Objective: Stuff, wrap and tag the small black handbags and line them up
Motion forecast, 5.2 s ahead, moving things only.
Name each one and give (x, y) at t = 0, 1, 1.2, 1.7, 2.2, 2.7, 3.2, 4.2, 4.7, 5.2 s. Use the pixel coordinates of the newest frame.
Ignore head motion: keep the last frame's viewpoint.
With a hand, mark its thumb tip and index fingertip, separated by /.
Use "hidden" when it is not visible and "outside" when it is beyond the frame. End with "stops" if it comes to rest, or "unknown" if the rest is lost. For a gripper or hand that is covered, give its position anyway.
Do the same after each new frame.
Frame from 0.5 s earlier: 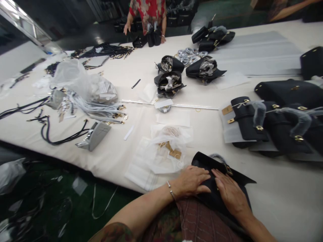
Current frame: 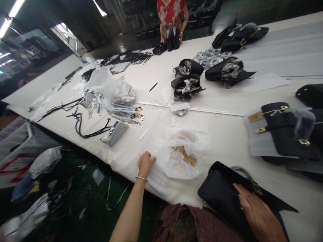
small black handbag with wrapped handle: (237, 198) (242, 204) (255, 206) (247, 200) (247, 200) (246, 198) (245, 199) (242, 198) stops
white foam wrapping sheet: (157, 171) (180, 174) (229, 216) (252, 220) (250, 213) (247, 209) (256, 220) (243, 208) stops
left hand: (153, 157)/(150, 156) (168, 149)/(166, 153) (260, 221)/(256, 216) (229, 188)/(230, 183) (226, 183)/(229, 181) (221, 181)/(226, 169) (242, 220)/(250, 220) (242, 215)/(245, 211) (239, 212)/(237, 211) (242, 218)/(241, 207)
right hand: (241, 201)/(234, 186) (270, 199)/(255, 186) (283, 226)/(268, 194) (273, 212)/(270, 204) (262, 219)/(253, 206) (251, 218)/(247, 204) (295, 225)/(286, 218) (249, 210)/(246, 209) (247, 212)/(244, 211) (243, 209)/(238, 205)

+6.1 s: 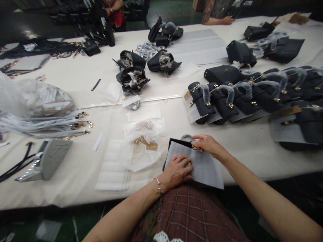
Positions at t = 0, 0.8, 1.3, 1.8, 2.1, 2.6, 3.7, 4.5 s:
left hand: (194, 180)/(193, 168) (194, 181)/(187, 165) (193, 181)/(187, 158) (192, 181)/(186, 152) (192, 181)/(186, 153) (193, 177)/(185, 154) (194, 182)/(189, 167) (171, 155)/(170, 147)
right hand: (191, 144)/(191, 139) (189, 160)/(194, 158) (191, 152)/(193, 149) (192, 164)/(192, 160) (193, 164)/(191, 162) (192, 163)/(189, 163) (192, 164)/(192, 162) (226, 155)/(222, 158)

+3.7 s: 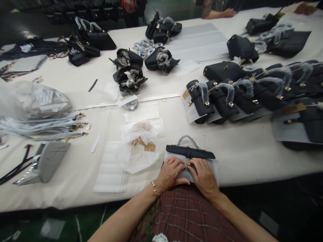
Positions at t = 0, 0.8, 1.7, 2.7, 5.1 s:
small black handbag with wrapped handle: (190, 161) (190, 162) (202, 148) (201, 146) (201, 146)
white foam wrapping sheet: (191, 169) (193, 170) (201, 158) (198, 156) (198, 156)
brown paper hang tag with string: hidden hidden (145, 148) (173, 165) hidden
left hand: (192, 184)/(187, 168) (169, 157)/(168, 148) (149, 151)/(148, 153) (162, 155)/(160, 160) (188, 166)/(187, 157)
right hand: (190, 165)/(190, 163) (225, 156)/(222, 159) (217, 155)/(224, 145) (172, 172)/(170, 165) (228, 183)/(219, 184)

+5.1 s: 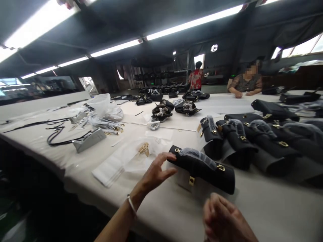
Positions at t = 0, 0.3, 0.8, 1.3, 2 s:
small black handbag with wrapped handle: (202, 171) (202, 170) (220, 192) (221, 197) (223, 192)
white foam wrapping sheet: (197, 187) (191, 181) (214, 214) (217, 222) (228, 217)
brown paper hang tag with string: hidden (195, 228) (208, 219) (205, 214) (191, 189)
left hand: (175, 172)/(177, 161) (187, 157)/(187, 148) (197, 173)/(201, 173) (188, 175)/(189, 175) (186, 191)/(186, 193)
right hand: (212, 197)/(209, 217) (202, 182)/(196, 171) (201, 189)/(203, 200) (202, 202)/(201, 203) (197, 178)/(201, 178)

